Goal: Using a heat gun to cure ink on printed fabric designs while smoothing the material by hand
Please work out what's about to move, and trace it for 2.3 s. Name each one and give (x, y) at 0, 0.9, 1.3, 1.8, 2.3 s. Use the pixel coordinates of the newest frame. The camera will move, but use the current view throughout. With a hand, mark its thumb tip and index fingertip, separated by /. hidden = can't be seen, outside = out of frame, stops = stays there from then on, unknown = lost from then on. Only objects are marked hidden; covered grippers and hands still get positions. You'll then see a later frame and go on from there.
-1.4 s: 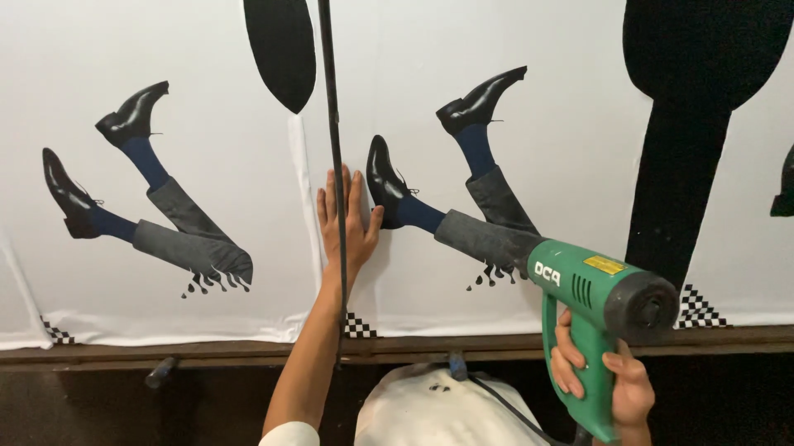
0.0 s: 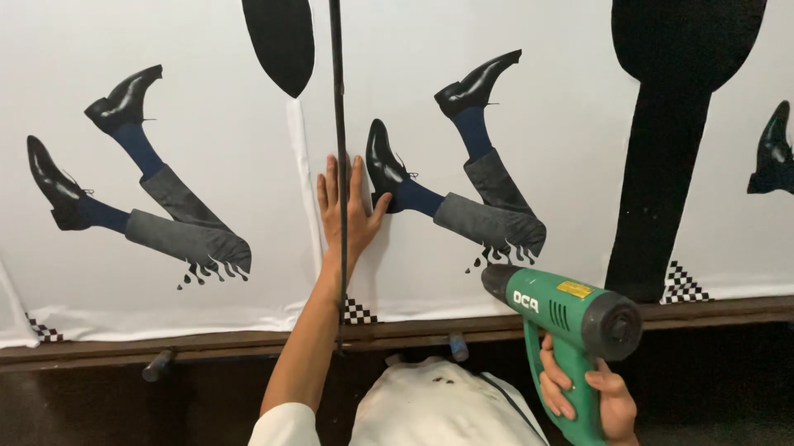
green DCA heat gun: (566, 322) (587, 323) (617, 320) (629, 303) (610, 283)
right hand: (586, 368)/(543, 346) (602, 374)/(561, 348) (623, 370)/(587, 343) (639, 359)/(597, 329) (622, 342)/(576, 311)

